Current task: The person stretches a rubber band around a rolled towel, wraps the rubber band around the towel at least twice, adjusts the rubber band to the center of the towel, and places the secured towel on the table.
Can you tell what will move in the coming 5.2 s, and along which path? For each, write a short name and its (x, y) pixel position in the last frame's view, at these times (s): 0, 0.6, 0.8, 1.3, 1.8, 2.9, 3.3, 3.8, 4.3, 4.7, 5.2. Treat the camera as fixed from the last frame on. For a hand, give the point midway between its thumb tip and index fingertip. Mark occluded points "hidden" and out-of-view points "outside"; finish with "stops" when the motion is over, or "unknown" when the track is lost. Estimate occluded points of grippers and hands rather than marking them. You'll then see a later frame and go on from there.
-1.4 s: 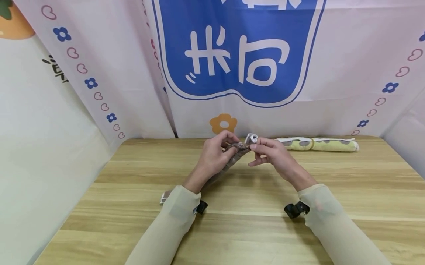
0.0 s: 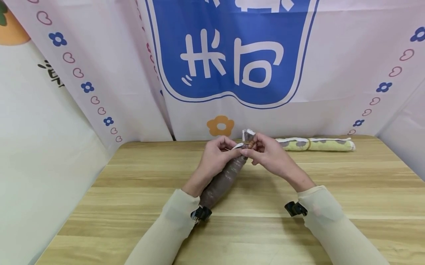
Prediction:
brown rolled towel: (220, 185) (229, 183) (230, 183) (232, 182) (242, 182) (242, 188) (238, 187) (240, 184) (243, 185) (238, 193) (251, 190)
yellow rubber band: (247, 144) (254, 137) (255, 136) (251, 134) (247, 131) (245, 137) (245, 138) (244, 136) (249, 133) (242, 142) (238, 145)
left hand: (234, 149) (237, 145) (238, 145) (237, 142) (236, 138) (235, 142) (234, 140) (234, 138) (234, 133) (236, 136) (230, 134)
right hand: (241, 150) (247, 143) (248, 144) (244, 141) (241, 137) (242, 142) (243, 144) (241, 138) (245, 137) (238, 145) (234, 149)

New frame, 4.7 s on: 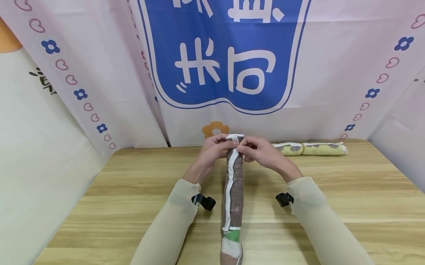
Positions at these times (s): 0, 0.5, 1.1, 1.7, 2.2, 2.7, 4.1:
brown rolled towel: (234, 199) (247, 195) (251, 193) (250, 191) (249, 191) (248, 189) (245, 186)
left hand: (231, 141) (225, 140) (224, 136) (225, 136) (225, 135) (224, 132) (220, 132)

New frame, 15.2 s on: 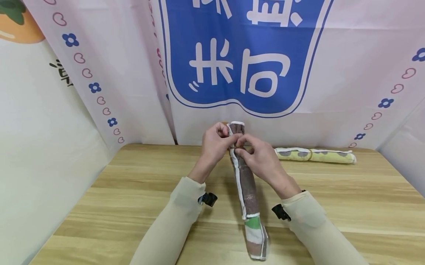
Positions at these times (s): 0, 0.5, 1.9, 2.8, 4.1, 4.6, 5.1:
brown rolled towel: (247, 188) (251, 189) (253, 195) (254, 180) (244, 175) (248, 179) (243, 176)
yellow rubber band: (237, 146) (235, 148) (241, 155) (242, 146) (237, 145) stops
right hand: (231, 148) (229, 150) (235, 162) (237, 150) stops

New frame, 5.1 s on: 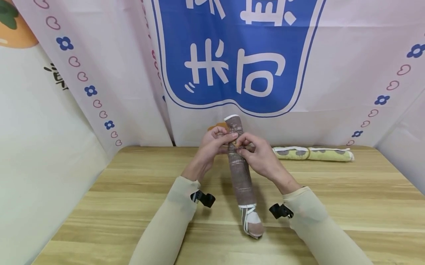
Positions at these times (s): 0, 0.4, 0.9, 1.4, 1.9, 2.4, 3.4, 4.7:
brown rolled towel: (240, 176) (237, 175) (240, 175) (238, 172) (239, 170) (238, 170) (243, 170) (247, 164)

